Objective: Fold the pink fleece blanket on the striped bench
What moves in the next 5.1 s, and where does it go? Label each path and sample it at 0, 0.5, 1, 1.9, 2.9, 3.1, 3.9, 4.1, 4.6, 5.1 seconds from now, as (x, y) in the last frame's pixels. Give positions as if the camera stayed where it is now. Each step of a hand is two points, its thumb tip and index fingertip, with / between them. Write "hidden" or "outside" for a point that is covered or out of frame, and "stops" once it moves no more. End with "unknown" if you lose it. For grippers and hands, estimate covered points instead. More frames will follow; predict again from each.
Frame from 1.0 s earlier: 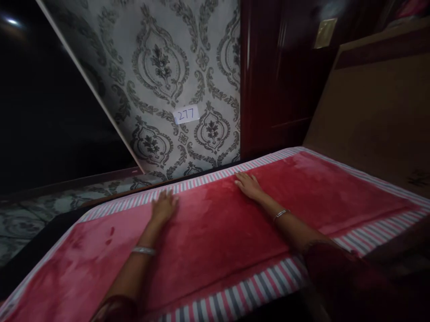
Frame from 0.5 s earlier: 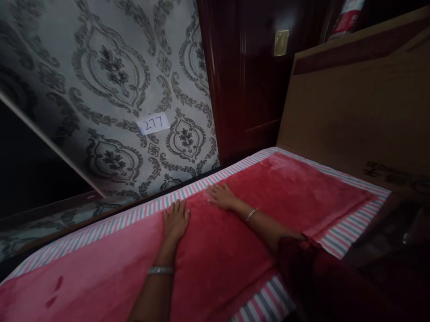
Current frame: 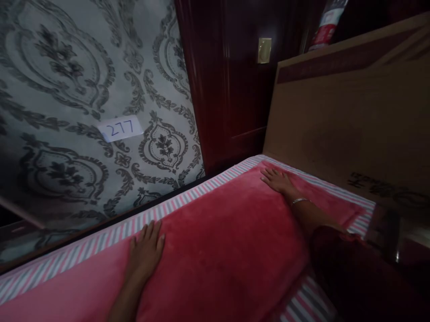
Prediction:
pink fleece blanket: (195, 264) (205, 249) (203, 248) (198, 266) (171, 312) outside (162, 317) (163, 314) (159, 317) (172, 312)
left hand: (161, 235)/(159, 223) (159, 237)/(157, 223) (159, 238)/(157, 224) (194, 267)/(196, 240) outside unknown
right hand: (262, 178)/(261, 171) (250, 175)/(247, 168) (262, 168)/(263, 163) (275, 219)/(269, 203) outside/(242, 288) outside/(240, 302) (222, 303)/(217, 289) (226, 299)/(222, 297) (224, 305)/(217, 284) outside

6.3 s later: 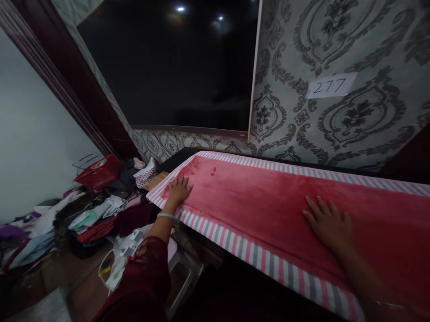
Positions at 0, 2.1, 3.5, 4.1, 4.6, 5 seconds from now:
pink fleece blanket: (302, 215) (291, 214) (304, 209) (308, 214) (301, 210) (297, 210)
left hand: (192, 185)/(188, 178) (183, 188)/(183, 181) (234, 194)/(233, 182) (331, 204)/(322, 189) (250, 168)/(241, 162) (295, 182)/(289, 172)
right hand: (305, 209)/(307, 198) (309, 211)/(312, 199) (330, 218)/(327, 202) (378, 226)/(383, 213) (377, 220)/(381, 209) (303, 188)/(300, 177)

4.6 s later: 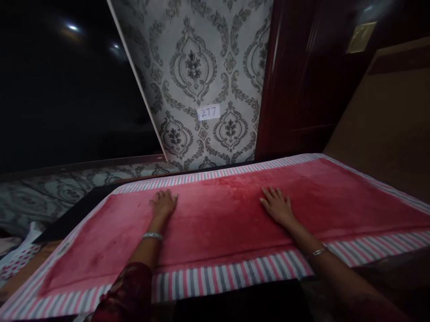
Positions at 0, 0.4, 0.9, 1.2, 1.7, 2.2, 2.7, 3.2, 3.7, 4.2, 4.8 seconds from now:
pink fleece blanket: (225, 213) (223, 214) (225, 213) (229, 210) (236, 204) (229, 212) (216, 211) (223, 213) (228, 211) (229, 210) (235, 207)
left hand: (178, 193)/(170, 189) (215, 191)/(210, 183) (213, 192)/(210, 184) (211, 191)/(208, 183) (208, 194)/(205, 185) (212, 193)/(209, 184) (229, 222)/(229, 206) (227, 223)/(228, 209) (225, 221)/(225, 207) (223, 222)/(225, 207) (229, 228)/(230, 211)
right hand: (261, 198)/(261, 189) (220, 194)/(217, 185) (288, 175)/(288, 169) (294, 172)/(295, 166) (305, 164)/(304, 159) unknown

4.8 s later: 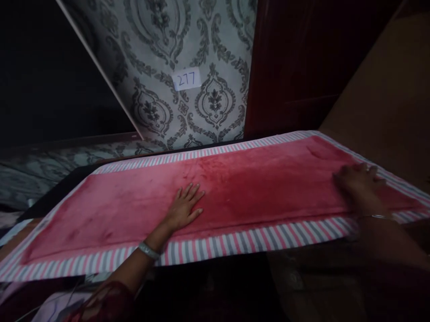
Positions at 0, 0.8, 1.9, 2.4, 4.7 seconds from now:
pink fleece blanket: (212, 188) (212, 190) (197, 202) (186, 213) (191, 202)
left hand: (201, 209)/(205, 192) (207, 225)/(205, 204) (98, 246)/(101, 233) (93, 253)/(105, 243) (53, 234)/(47, 242)
right hand: (332, 164)/(331, 158) (264, 200)/(266, 188) (208, 228)/(206, 212) (146, 244)/(143, 237) (97, 256)/(94, 241)

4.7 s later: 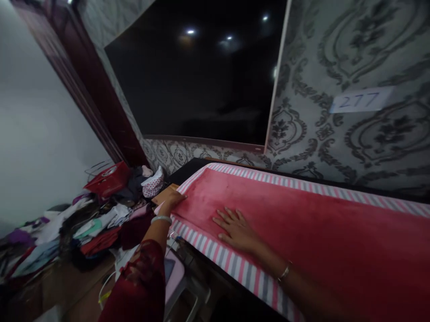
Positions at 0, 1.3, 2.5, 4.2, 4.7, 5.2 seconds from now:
pink fleece blanket: (329, 246) (316, 239) (328, 246) (364, 233) (373, 243) (385, 244)
left hand: (186, 195)/(182, 198) (223, 183)/(219, 176) (226, 172)/(223, 168) (341, 215)/(338, 201) unknown
right hand: (218, 236)/(213, 219) (278, 189)/(281, 181) (299, 196)/(298, 189) outside outside outside

